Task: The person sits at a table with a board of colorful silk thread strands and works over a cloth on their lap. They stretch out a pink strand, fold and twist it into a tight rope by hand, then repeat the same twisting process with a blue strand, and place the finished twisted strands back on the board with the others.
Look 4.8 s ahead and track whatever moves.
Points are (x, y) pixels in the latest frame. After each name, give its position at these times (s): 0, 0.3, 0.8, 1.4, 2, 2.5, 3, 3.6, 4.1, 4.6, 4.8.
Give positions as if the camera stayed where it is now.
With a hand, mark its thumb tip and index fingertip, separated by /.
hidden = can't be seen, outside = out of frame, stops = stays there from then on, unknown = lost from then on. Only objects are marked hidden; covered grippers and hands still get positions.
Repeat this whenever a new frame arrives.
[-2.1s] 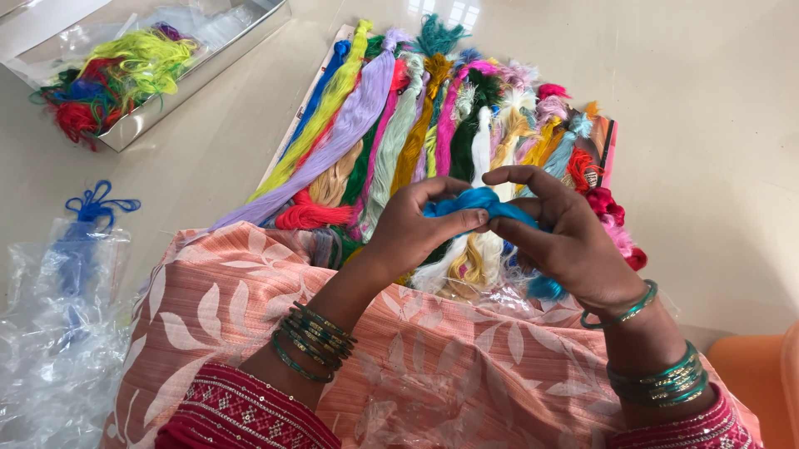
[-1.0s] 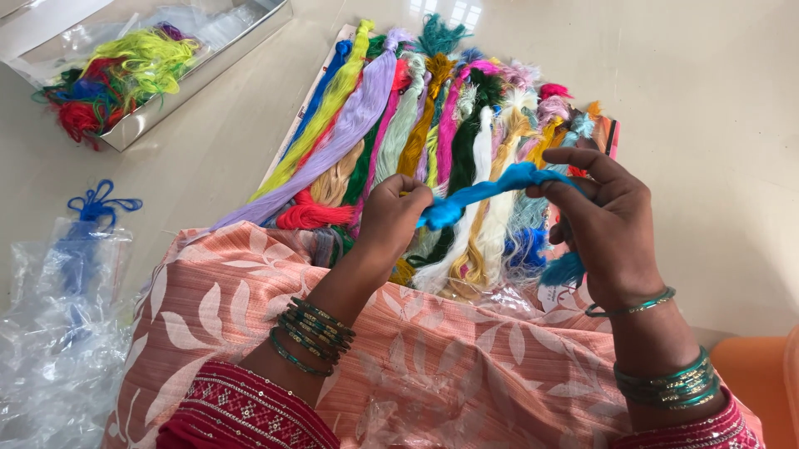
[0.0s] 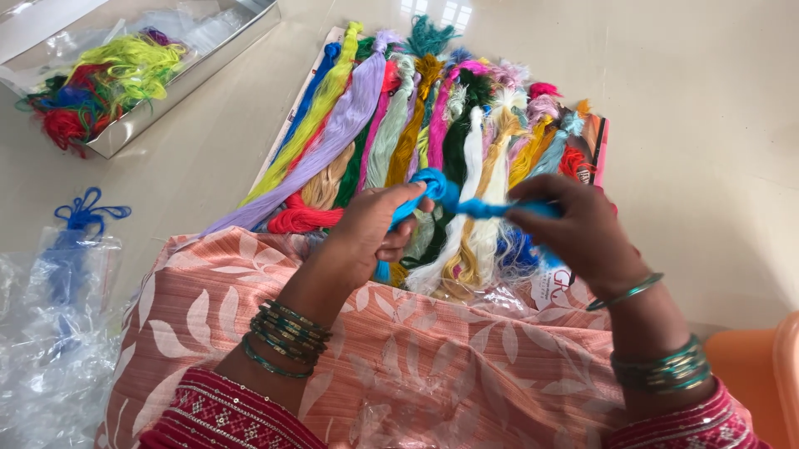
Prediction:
bright blue silk thread skein: (472, 208) (447, 237) (465, 245) (467, 245) (461, 217) (455, 219) (467, 219) (462, 215) (462, 214) (468, 208) (458, 214)
left hand: (417, 187)/(428, 210) (432, 195)/(443, 221) (466, 219)/(450, 274) (455, 216)/(439, 246) (450, 198)/(447, 227) (442, 203)/(445, 203) (458, 220)/(459, 221) (445, 204)/(449, 206) (447, 196)/(450, 191) (451, 193)/(452, 215) (445, 188)/(449, 210)
right hand: (519, 205)/(517, 190) (452, 262)/(438, 242) (479, 234)/(468, 206) (491, 222)/(470, 196) (469, 237)/(468, 163) (467, 227)/(465, 168) (470, 221)/(469, 166) (480, 219)/(473, 183) (477, 218)/(466, 204) (491, 215)/(481, 183) (483, 216)/(473, 184)

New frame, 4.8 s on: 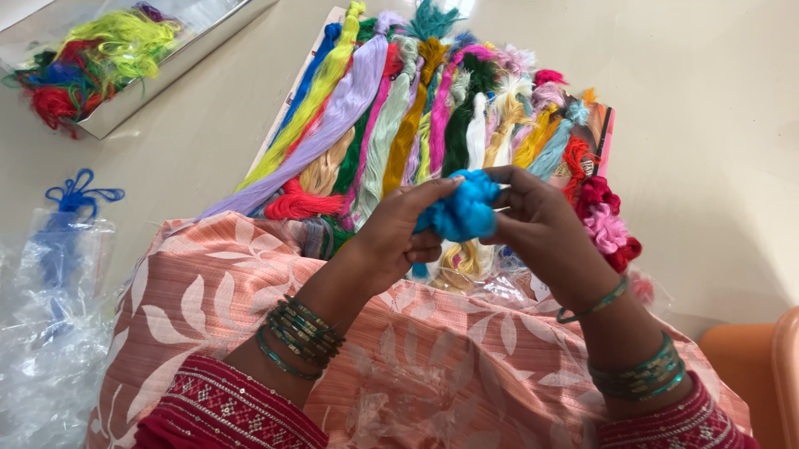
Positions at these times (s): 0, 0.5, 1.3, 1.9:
bright blue silk thread skein: (462, 208) (472, 224) (464, 216) (581, 203)
left hand: (450, 181)/(453, 204) (461, 190)/(454, 229) (463, 215)/(457, 223) (454, 198)/(452, 205)
right hand: (487, 211)/(477, 178) (493, 194)/(470, 181) (438, 247)/(439, 191) (568, 203)/(566, 170)

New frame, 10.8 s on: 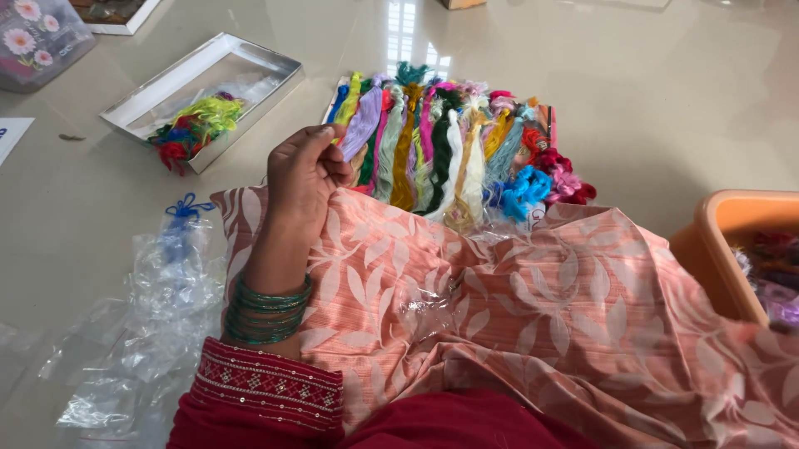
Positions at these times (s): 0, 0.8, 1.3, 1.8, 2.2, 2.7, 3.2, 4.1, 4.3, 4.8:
left hand: (325, 133)/(337, 134) (325, 127)/(333, 129) (350, 144)/(358, 144) (351, 149)/(359, 149) (349, 151)/(356, 152) (350, 145)/(357, 147) (355, 140)/(363, 143) (356, 142)/(365, 144) stops
right hand: (754, 285)/(780, 256) (624, 260)/(622, 239) (607, 224)/(590, 228) (525, 217)/(534, 224) (531, 186)/(533, 179) unknown

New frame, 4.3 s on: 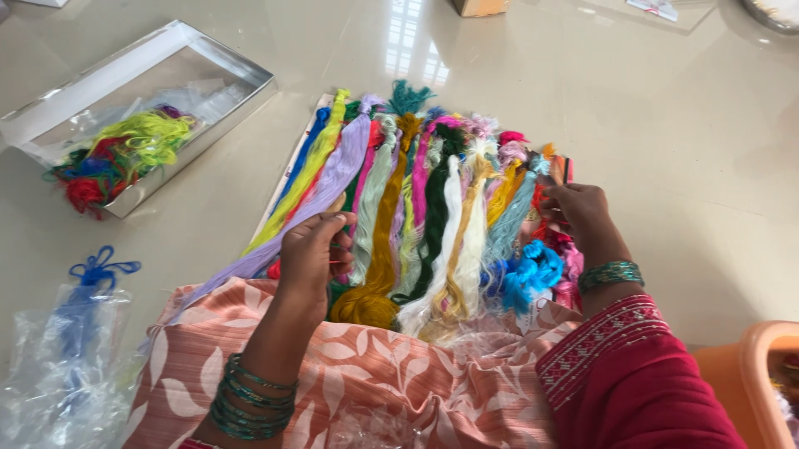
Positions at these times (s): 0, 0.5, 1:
right hand: (549, 190)/(545, 196) (557, 161)/(545, 164) (590, 149)/(578, 147)

